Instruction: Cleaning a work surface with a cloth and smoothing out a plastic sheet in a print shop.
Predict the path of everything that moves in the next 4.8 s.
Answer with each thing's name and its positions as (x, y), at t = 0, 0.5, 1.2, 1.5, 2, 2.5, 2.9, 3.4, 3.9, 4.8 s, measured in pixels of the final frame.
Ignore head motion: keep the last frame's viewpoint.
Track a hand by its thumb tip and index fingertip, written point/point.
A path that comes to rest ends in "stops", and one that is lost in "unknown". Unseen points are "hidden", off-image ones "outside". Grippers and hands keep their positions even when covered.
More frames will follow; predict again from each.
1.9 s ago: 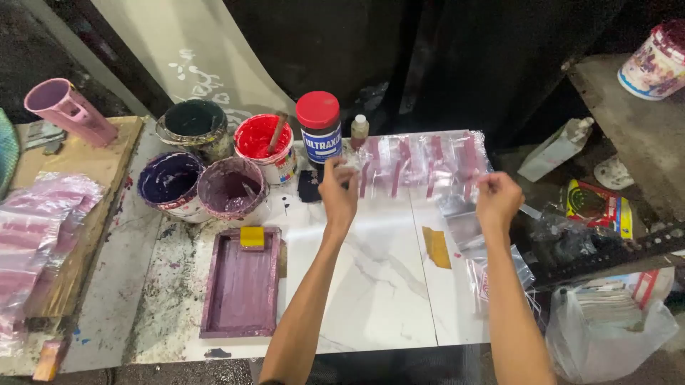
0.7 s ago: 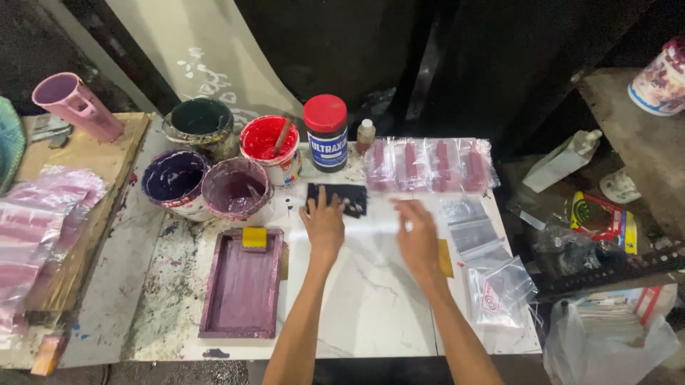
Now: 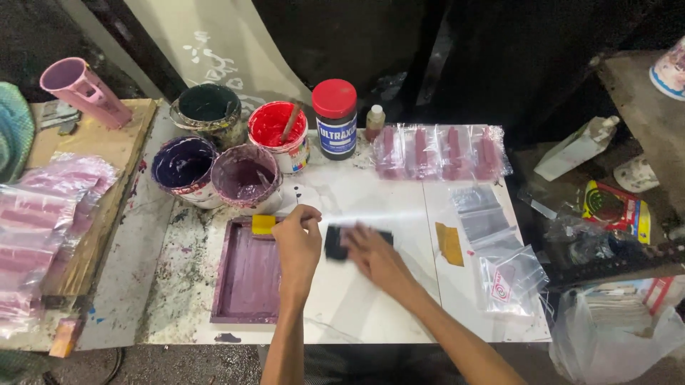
black cloth: (358, 243) (336, 289) (403, 247) (424, 264) (417, 250) (388, 234) (386, 222) (371, 222) (328, 219) (351, 234)
left hand: (307, 224)/(320, 220) (303, 224)/(312, 217) (330, 230)/(342, 221) (336, 231)/(349, 221) (339, 232)/(351, 222) (345, 229)/(350, 218) (332, 226)/(337, 213) (303, 232)/(305, 218) (273, 244)/(280, 228) (287, 237)/(291, 222)
right hand: (351, 252)/(342, 246) (332, 311)/(314, 297) (410, 271)/(388, 237) (443, 290)/(409, 257) (426, 273)/(408, 244) (381, 257)/(376, 226) (384, 239)/(377, 222) (371, 237)/(355, 218) (337, 233)/(316, 223) (357, 252)/(335, 235)

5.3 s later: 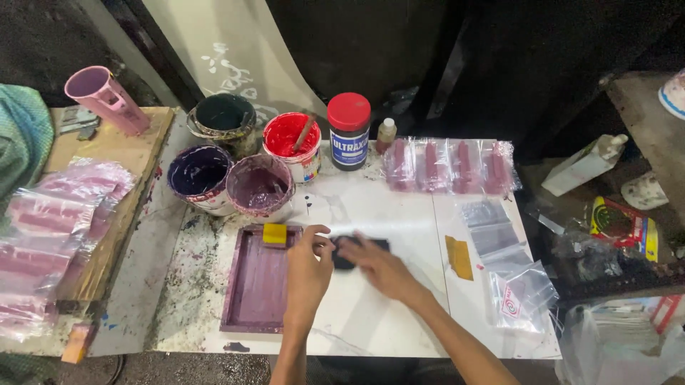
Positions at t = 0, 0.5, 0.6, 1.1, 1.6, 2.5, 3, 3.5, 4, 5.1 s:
black cloth: (359, 253) (395, 265) (376, 280) (361, 238) (360, 314) (377, 300) (340, 226) (357, 210) (347, 192) (350, 194)
left hand: (325, 249)/(331, 233) (310, 250)/(317, 233) (313, 249)/(322, 233) (303, 254)/(309, 230) (300, 259)/(307, 236) (343, 258)/(352, 239) (347, 259)/(354, 243) (346, 242)/(347, 217) (341, 214)/(334, 195) (390, 241)/(389, 238)
right hand: (362, 265)/(337, 250) (390, 275)/(394, 250) (387, 303)/(362, 273) (365, 256)/(343, 235) (359, 329)/(347, 325) (383, 315)/(357, 304) (339, 254)/(321, 226) (360, 230)/(363, 212) (354, 210)/(354, 192) (487, 230)/(485, 224)

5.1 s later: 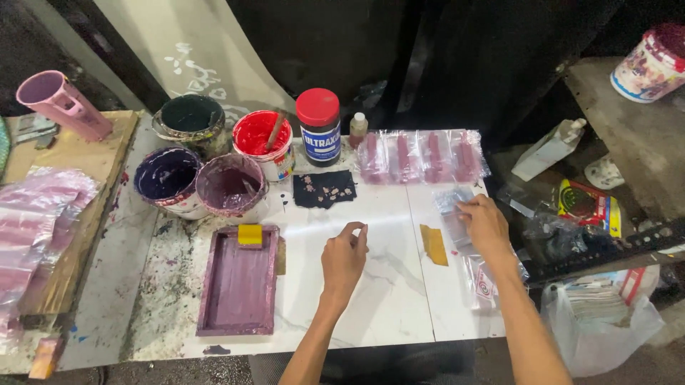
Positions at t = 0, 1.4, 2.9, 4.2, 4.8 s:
left hand: (364, 233)/(364, 230) (370, 235)/(368, 231) (375, 240)/(373, 234) (378, 241)/(375, 234) (395, 248)/(390, 239)
right hand: (460, 219)/(458, 213) (464, 221)/(462, 212) (468, 211)/(469, 210) (469, 205)/(469, 205) (472, 213)/(472, 216)

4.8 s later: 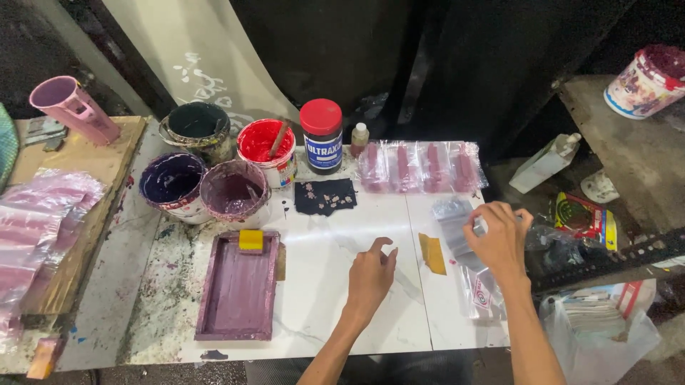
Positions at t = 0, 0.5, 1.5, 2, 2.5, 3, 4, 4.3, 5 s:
clear plastic sheet: (462, 235) (463, 235) (468, 237) (463, 234) (431, 225) (371, 227) (354, 251) stops
left hand: (395, 254)/(391, 246) (391, 254)/(387, 247) (470, 253)/(466, 241) (438, 237)/(445, 229) (388, 244)/(397, 229) (309, 230)/(313, 225) (298, 268)/(309, 273) stops
right hand: (471, 222)/(471, 225) (460, 240)/(466, 243) (461, 235)/(456, 236) (473, 267)/(475, 225) (481, 255)/(475, 254) (428, 246)/(426, 233) (413, 256)/(409, 250) stops

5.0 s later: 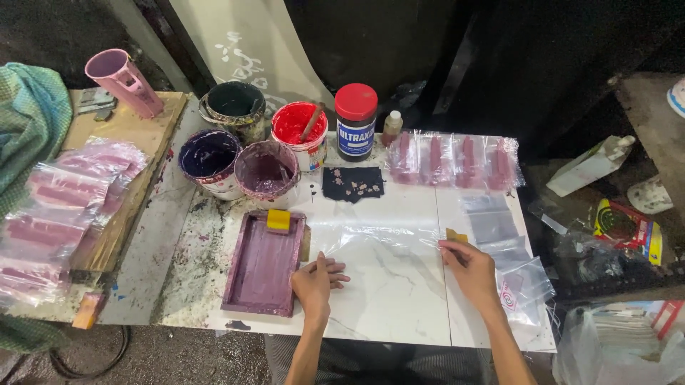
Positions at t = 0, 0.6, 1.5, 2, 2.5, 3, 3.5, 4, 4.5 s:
clear plastic sheet: (379, 237) (379, 240) (379, 250) stops
left hand: (322, 253)/(337, 261) (321, 254)/(338, 266) (325, 256)/(340, 271) (325, 236)/(330, 234) (312, 256)/(327, 242) (319, 261)/(327, 241) (322, 265)/(327, 242) (324, 269)/(332, 242) (329, 270)/(335, 244)

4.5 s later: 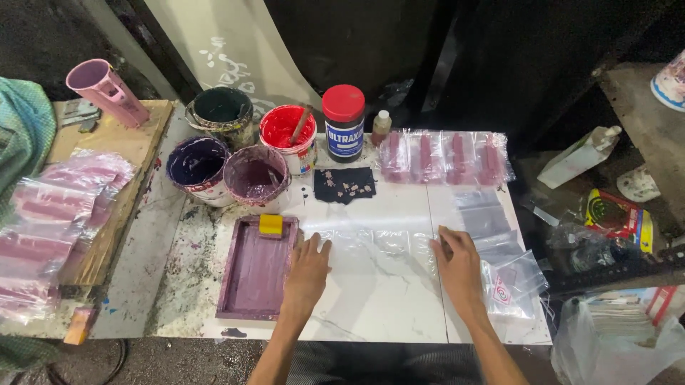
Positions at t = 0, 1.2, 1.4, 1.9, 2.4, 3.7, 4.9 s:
left hand: (324, 272)/(329, 246) (309, 275)/(328, 243) (313, 272)/(328, 244) (307, 271)/(329, 244) (308, 271)/(328, 244) (347, 257)/(313, 234) (357, 256)/(332, 232)
right hand: (433, 242)/(437, 233) (437, 242)/(439, 230) (438, 244)/(439, 231) (436, 242)/(440, 230) (439, 244)/(439, 231) (439, 241)/(438, 229) (413, 248)/(410, 237)

